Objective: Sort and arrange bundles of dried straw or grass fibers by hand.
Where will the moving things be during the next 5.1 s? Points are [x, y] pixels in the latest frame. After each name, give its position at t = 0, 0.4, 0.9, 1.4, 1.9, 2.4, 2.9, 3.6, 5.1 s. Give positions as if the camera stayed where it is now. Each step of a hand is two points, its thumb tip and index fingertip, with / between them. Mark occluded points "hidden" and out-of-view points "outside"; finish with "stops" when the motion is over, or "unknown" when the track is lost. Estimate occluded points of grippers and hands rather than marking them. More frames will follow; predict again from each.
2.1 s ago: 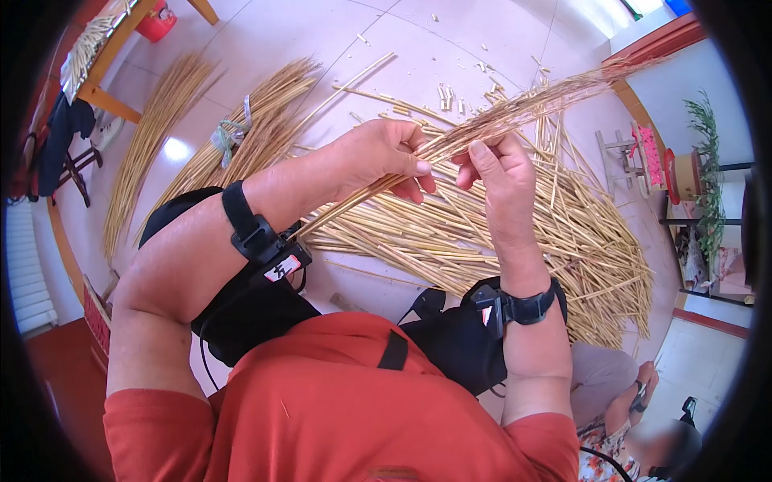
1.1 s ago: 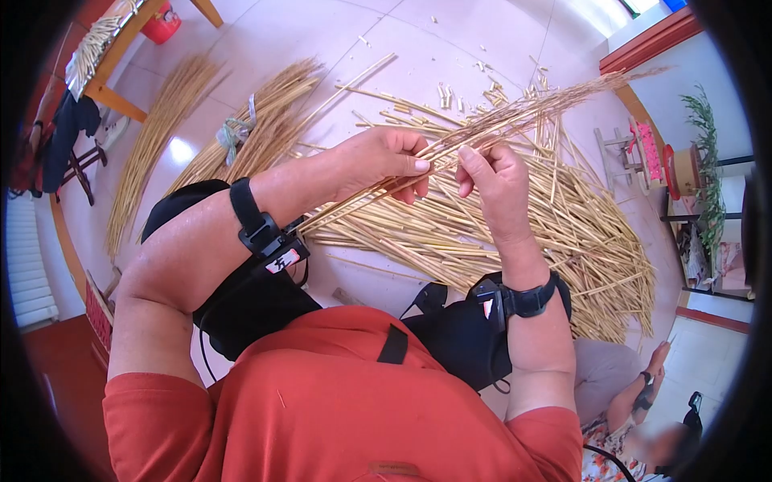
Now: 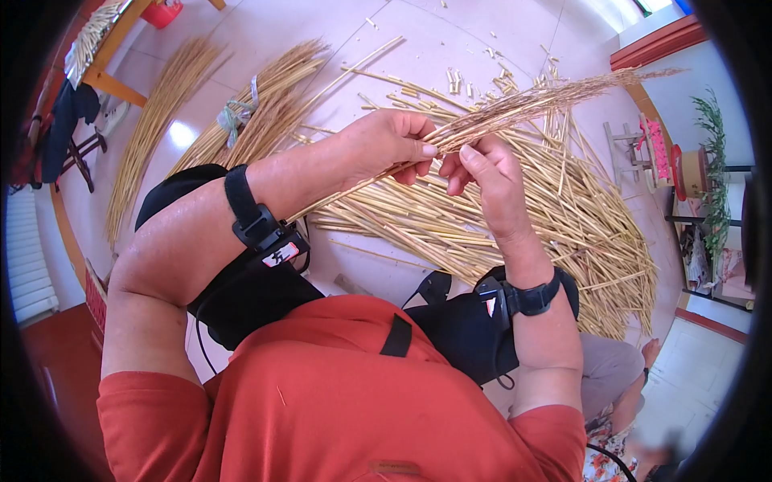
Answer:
small bunch of dried straw stalks: [446, 135] [446, 137] [436, 136] [435, 136] [433, 138] [432, 140] [431, 146] [420, 170] [414, 172]
left hand: [436, 145]/[439, 151] [433, 149]/[435, 156] [426, 146]/[427, 157] [423, 147]/[423, 157] [421, 150]/[427, 161] [416, 151]/[422, 160] [416, 159]/[415, 167] [404, 179]/[397, 189] [402, 184]/[393, 193]
right hand: [463, 143]/[451, 144] [448, 148]/[443, 148] [432, 166]/[429, 169] [424, 175]/[423, 178] [450, 155]/[446, 160] [444, 164]/[438, 162] [421, 187]/[418, 191] [405, 219]/[408, 219] [411, 227]/[416, 223]

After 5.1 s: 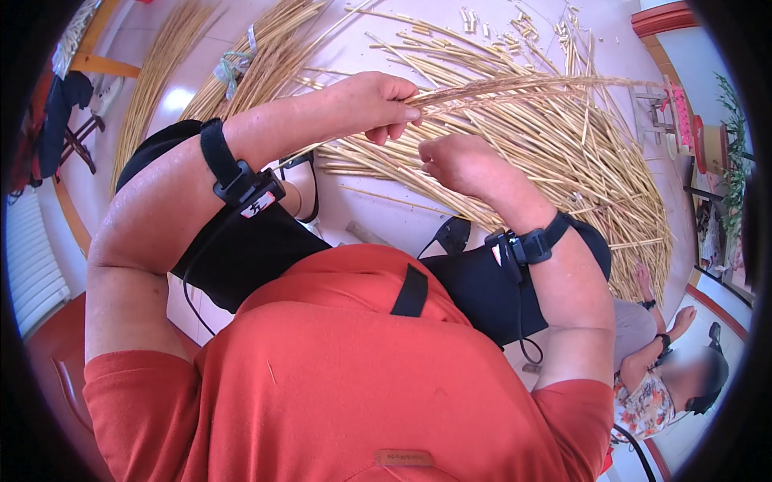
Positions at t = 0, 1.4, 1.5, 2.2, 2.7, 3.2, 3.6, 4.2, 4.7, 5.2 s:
small bunch of dried straw stalks: [432, 99] [421, 102] [423, 97] [425, 92] [427, 88] [422, 87] [416, 91] [401, 105] stops
left hand: [418, 111]/[408, 123] [403, 126]/[398, 128] [410, 116]/[402, 120] [409, 110]/[406, 117] [412, 104]/[411, 113] [410, 104]/[407, 113] [405, 108]/[405, 115] [387, 125]/[390, 127] stops
right hand: [428, 164]/[434, 160] [437, 139]/[437, 131] [444, 126]/[445, 121] [467, 92]/[453, 94] [464, 90]/[455, 101] [492, 75]/[465, 89] [473, 84]/[454, 96] [439, 108]/[436, 120] [418, 135]/[420, 143] [420, 124]/[420, 141]

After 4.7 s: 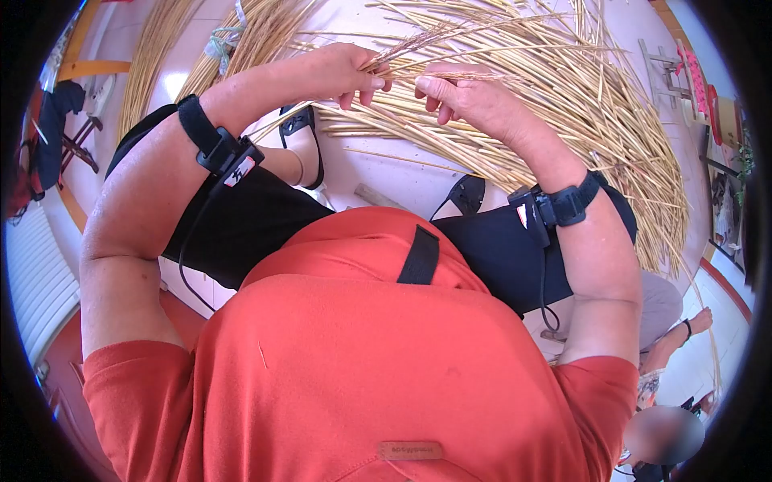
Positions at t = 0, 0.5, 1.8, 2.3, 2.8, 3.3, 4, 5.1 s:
left hand: [382, 81]/[383, 85] [387, 80]/[387, 84] [392, 82]/[388, 86] [394, 81]/[390, 86] [392, 85]/[387, 89] [382, 91]/[380, 92] [381, 93]/[378, 93] [379, 95]/[377, 99]
right hand: [419, 82]/[423, 92] [420, 69]/[423, 90] [417, 108]/[420, 109] [414, 98]/[417, 95] [418, 99]/[422, 95] [418, 100]/[419, 92] [421, 105]/[425, 99] [426, 106]/[426, 99]

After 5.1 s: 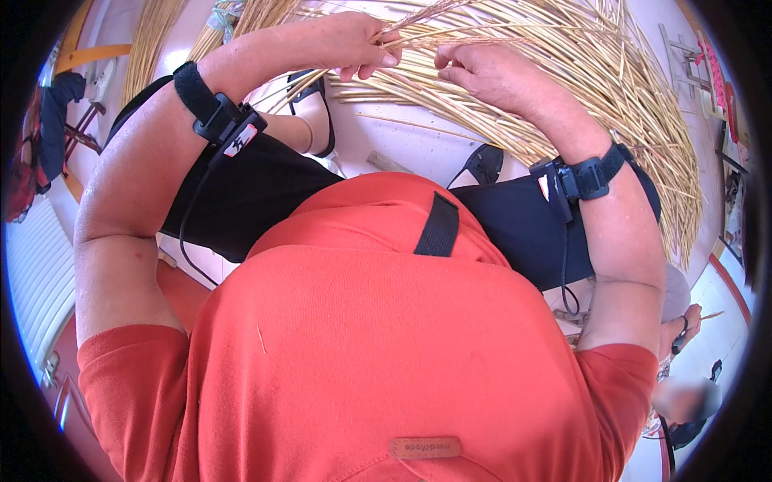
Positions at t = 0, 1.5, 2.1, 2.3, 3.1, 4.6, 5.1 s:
small bunch of dried straw stalks: [398, 28] [374, 40] [373, 43] [374, 43] [368, 42] [407, 18] [439, 3]
left hand: [394, 56]/[391, 61] [365, 61]/[357, 57] [364, 64]/[351, 61] [362, 63]/[354, 59] [355, 65]/[341, 70] [392, 53]/[394, 59] [430, 30]/[426, 33]
right hand: [445, 69]/[445, 62] [461, 83]/[464, 74] [449, 97]/[449, 83] [450, 96]/[448, 80] [438, 78]/[440, 68] [453, 1]/outside outside

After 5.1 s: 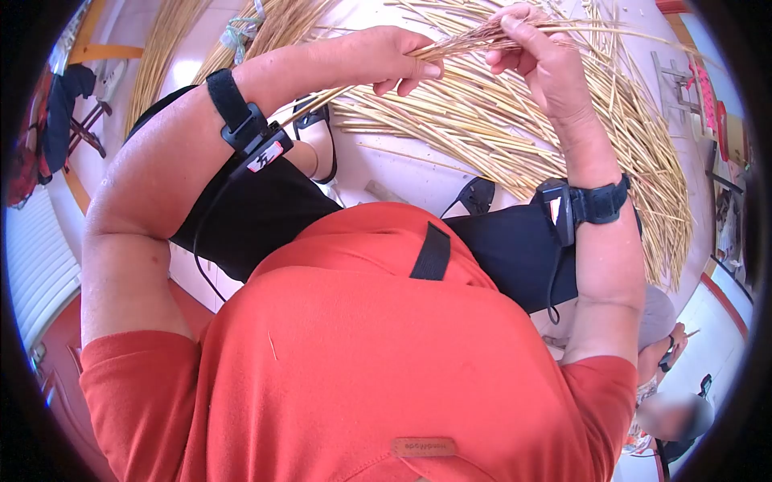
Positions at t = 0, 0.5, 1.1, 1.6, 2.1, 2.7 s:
small bunch of dried straw stalks: [444, 48] [458, 45] [465, 18] [449, 36] [451, 23] [465, 18]
left hand: [434, 73]/[430, 75] [450, 65]/[442, 69] [442, 32]/[433, 25] [421, 51]/[413, 44] [430, 39]/[417, 28] [431, 22]/[434, 3]
right hand: [512, 17]/[499, 25] [516, 15]/[501, 23] [605, 19]/[576, 5] [651, 45]/[630, 24] [630, 21]/outside [601, 13]/outside

